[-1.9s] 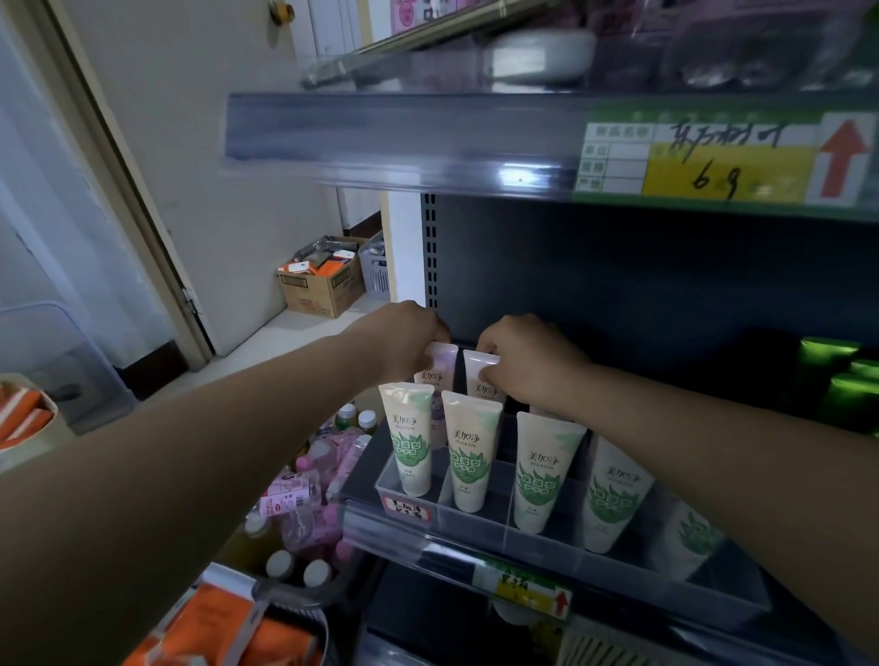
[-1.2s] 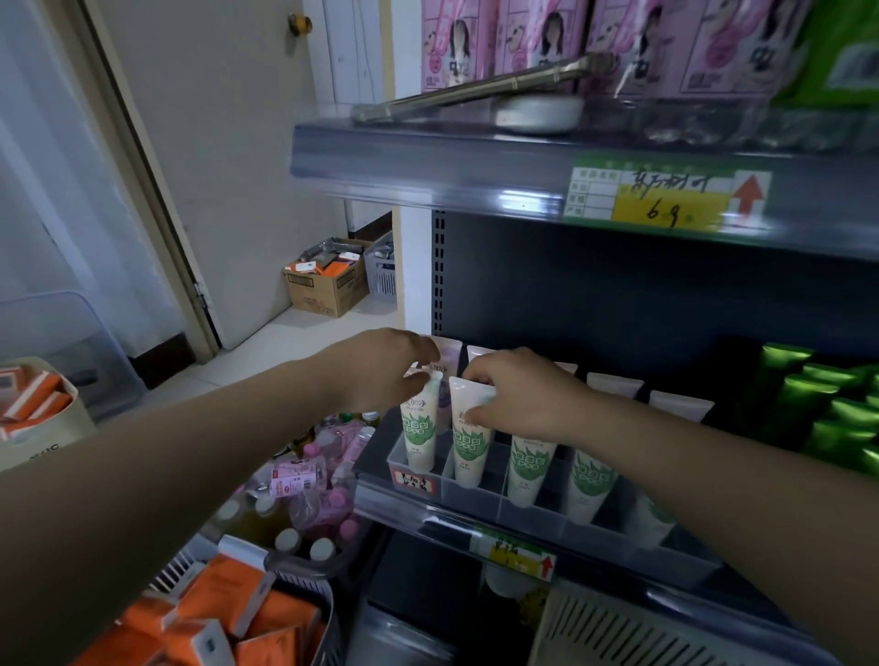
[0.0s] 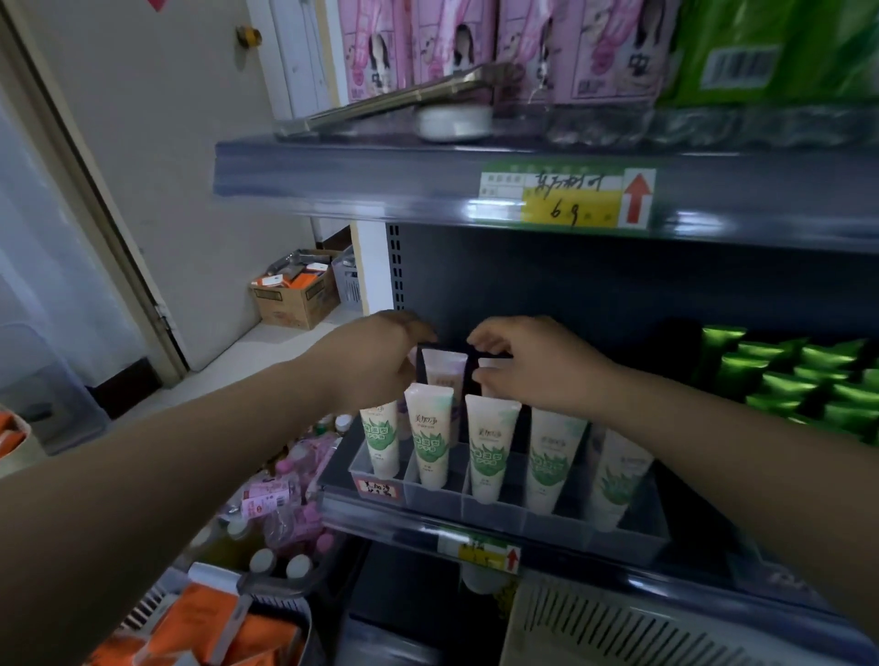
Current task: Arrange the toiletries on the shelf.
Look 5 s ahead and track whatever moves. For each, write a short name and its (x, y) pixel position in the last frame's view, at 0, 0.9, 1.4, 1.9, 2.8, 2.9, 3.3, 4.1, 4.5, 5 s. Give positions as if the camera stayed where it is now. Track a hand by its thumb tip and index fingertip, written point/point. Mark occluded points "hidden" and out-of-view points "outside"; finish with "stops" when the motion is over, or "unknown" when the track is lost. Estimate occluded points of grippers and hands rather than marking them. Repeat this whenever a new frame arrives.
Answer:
white tube with green leaf print: (489, 448) (489, 448) (489, 448) (500, 452) (506, 452) (509, 452) (562, 467) stops
white tube with green leaf print: (551, 461) (551, 461) (551, 461) (556, 457) (563, 460) (566, 460) (616, 471) stops
white tube with green leaf print: (618, 481) (618, 481) (618, 481) (618, 481) (618, 481) (618, 481) (626, 473) (645, 472) (670, 474) (777, 476)
lilac tube: (630, 397) (630, 397) (630, 397) (630, 397) (630, 397) (630, 397) (630, 397) (649, 395) (659, 395) (700, 404)
left hand: (407, 356)/(441, 324) (501, 368)/(511, 359) (499, 355)/(518, 341) (506, 417)/(521, 386) (491, 410)/(515, 383) (500, 412)/(523, 375) (632, 376)/(647, 343) (631, 385)/(630, 386) (625, 385)/(621, 392) (778, 396)/(782, 370)
right hand: (470, 370)/(466, 342) (573, 378)/(557, 375) (564, 373)/(549, 352) (554, 419)/(543, 405) (566, 433)/(552, 406) (575, 434)/(563, 396) (654, 454)/(632, 427) (648, 442)/(625, 418) (650, 454)/(636, 402) outside

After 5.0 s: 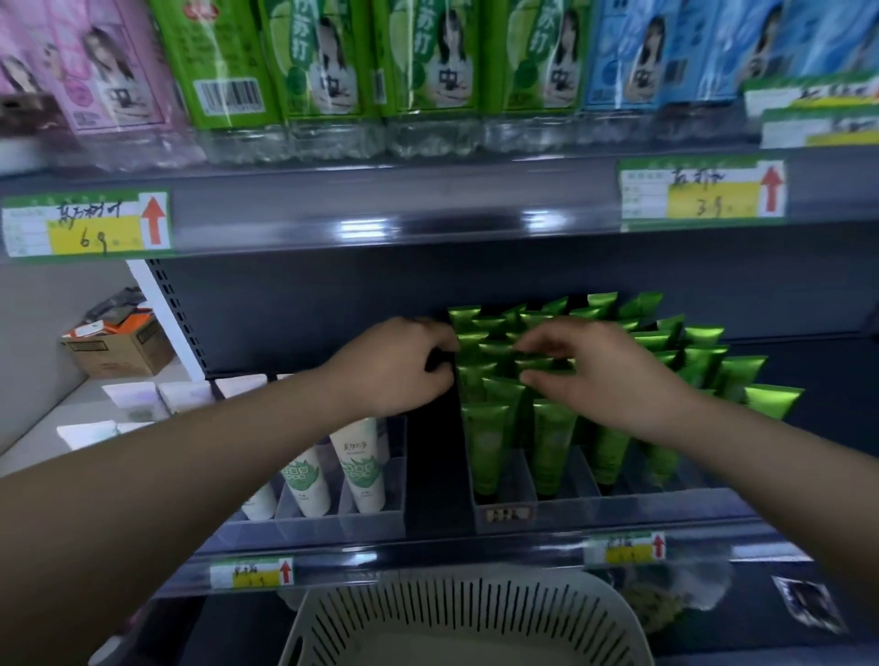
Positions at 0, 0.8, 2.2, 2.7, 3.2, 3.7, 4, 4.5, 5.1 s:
lilac tube: (371, 395) (383, 410) stops
shiny green tube: (503, 394) (503, 394) (491, 390) stops
left hand: (448, 366)/(460, 342) (493, 419)/(494, 396) (470, 363)/(471, 354) (464, 363)/(468, 359) (463, 317)/(459, 322) (467, 335)/(468, 325) (464, 328)/(466, 327) (460, 331)/(454, 336) (459, 313)/(464, 287)
right hand: (517, 376)/(510, 345) (555, 411)/(539, 384) (497, 382)/(495, 380) (484, 388)/(478, 380) (503, 337)/(494, 331) (497, 341)/(488, 341) (487, 344)/(479, 343) (473, 350)/(469, 341) (493, 319)/(480, 308)

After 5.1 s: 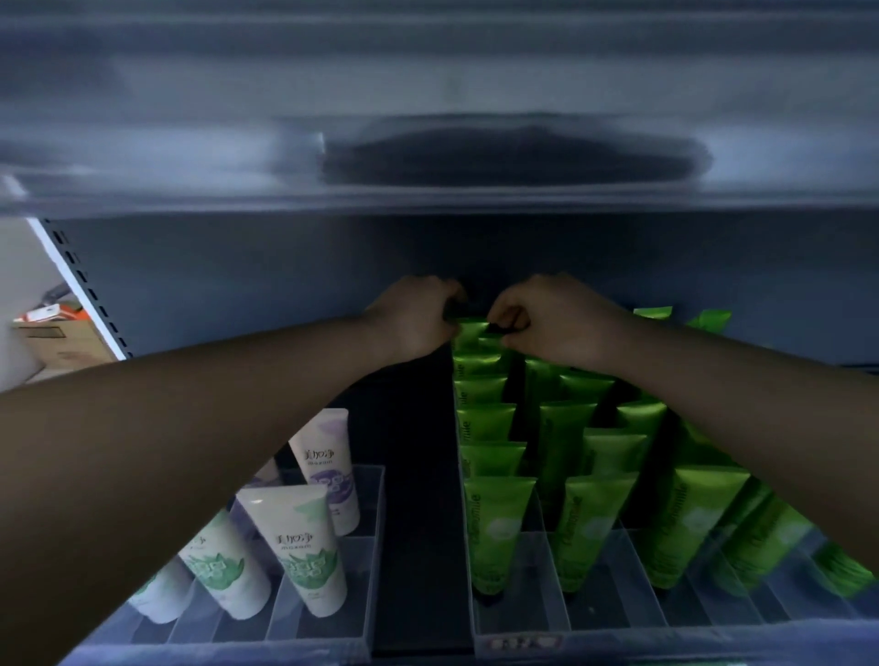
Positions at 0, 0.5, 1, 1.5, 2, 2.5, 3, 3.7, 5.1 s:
left hand: (458, 325)/(465, 290) (461, 327)/(465, 314) (454, 315)/(448, 325) (508, 304)/(512, 282) (528, 335)/(518, 329) (518, 318)/(511, 316) (521, 311)/(527, 308) (534, 353)/(551, 350) (563, 343)/(584, 337)
right hand: (503, 337)/(486, 320) (493, 329)/(480, 332) (467, 334)/(456, 334) (549, 319)/(537, 305) (570, 328)/(547, 329) (545, 330)/(531, 326) (565, 317)/(547, 299) (591, 377)/(570, 370) (624, 368)/(605, 360)

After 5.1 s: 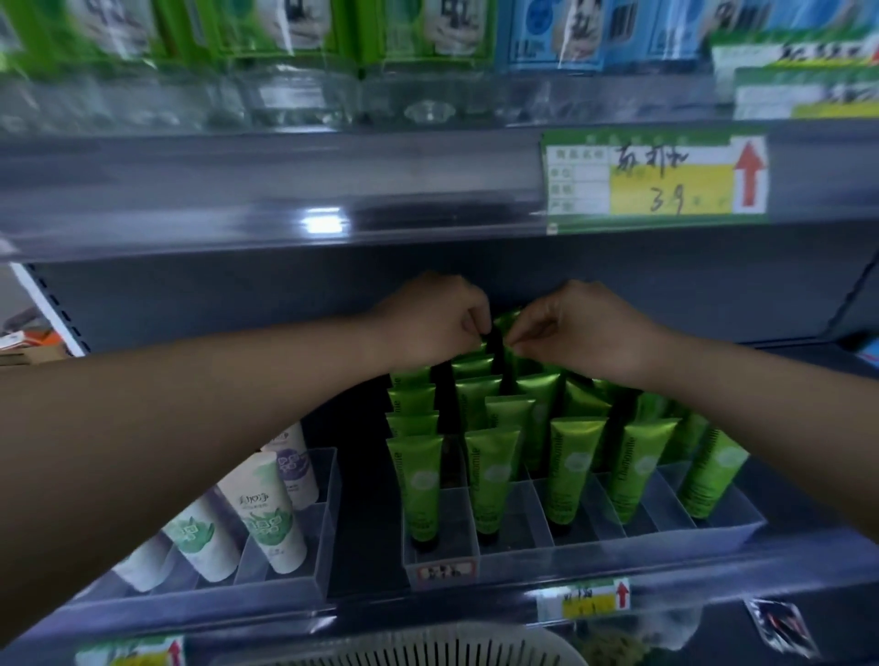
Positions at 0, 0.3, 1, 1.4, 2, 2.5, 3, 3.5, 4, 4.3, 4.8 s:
shiny green tube: (510, 413) (505, 413) (480, 418) stops
shiny green tube: (585, 400) (585, 400) (585, 400) (585, 400) hidden hidden hidden (587, 408) (553, 407) (550, 411) (557, 414)
left hand: (469, 334)/(488, 329) (474, 385)/(487, 369) (458, 374)/(473, 375) (471, 374)/(484, 354) (585, 433)/(594, 406) (556, 424)/(575, 414) (586, 397)/(575, 390) (539, 375)/(554, 364) (531, 354)/(534, 364) (533, 362)/(535, 369) (526, 332)/(535, 335)
right hand: (514, 350)/(501, 345) (518, 406)/(502, 393) (492, 412)/(484, 403) (547, 369)/(535, 356) (647, 439)/(619, 410) (636, 426)/(616, 400) (620, 413)/(620, 385) (586, 389)/(580, 391) (557, 394)/(542, 392) (551, 404)/(535, 396) (580, 341)/(564, 336)

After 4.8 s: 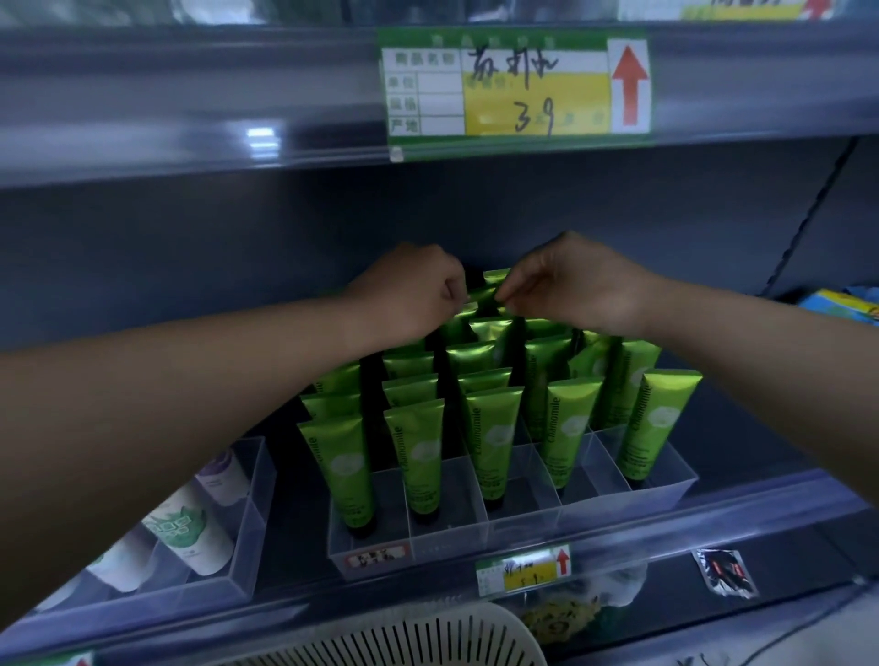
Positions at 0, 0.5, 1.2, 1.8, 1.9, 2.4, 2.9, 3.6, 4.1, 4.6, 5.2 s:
left hand: (453, 298)/(464, 302) (448, 315)/(458, 302) (447, 303)/(447, 307) (433, 283)/(440, 264) (439, 289)/(446, 270) (436, 269)/(446, 275) (443, 266)/(440, 266) (470, 251)/(480, 245) (493, 269)/(495, 270) (490, 262)/(484, 257) (492, 262)/(506, 258)
right hand: (507, 305)/(491, 300) (494, 317)/(474, 316) (462, 328)/(447, 319) (481, 271)/(464, 266) (478, 283)/(461, 278) (473, 283)/(457, 287) (452, 287)/(439, 289) (533, 256)/(522, 248) (523, 274)/(511, 278) (505, 278)/(494, 282) (537, 266)/(529, 261)

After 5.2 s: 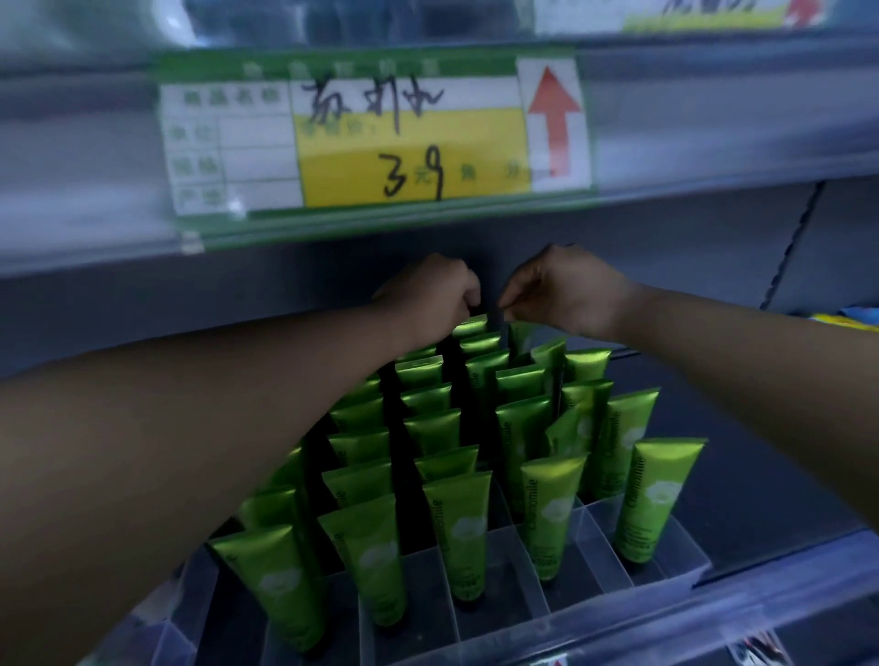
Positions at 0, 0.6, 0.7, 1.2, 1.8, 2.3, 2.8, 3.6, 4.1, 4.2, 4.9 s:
shiny green tube: (655, 499) (655, 499) (655, 499) (655, 499) (655, 499) (655, 499) (655, 499) (655, 499) (646, 495) (647, 496) (617, 490)
shiny green tube: (566, 431) (566, 431) (566, 431) (566, 431) (566, 431) (559, 433) (529, 436) stops
left hand: (460, 311)/(475, 306) (478, 355)/(492, 347) (476, 358)/(488, 350) (474, 346)/(479, 352) (521, 360)/(538, 351) (509, 392)/(521, 384) (511, 390)/(509, 388) (545, 375)/(545, 356) (590, 368)/(589, 361) (591, 369)/(588, 363) (563, 367)/(563, 364)
right hand: (508, 315)/(499, 309) (526, 373)/(511, 367) (522, 374)/(507, 368) (504, 377)/(490, 371) (578, 372)/(558, 367) (563, 413)/(548, 409) (535, 419)/(522, 416) (635, 374)/(630, 368) (679, 455)/(666, 433) (682, 453)/(674, 445) (647, 445)/(641, 438)

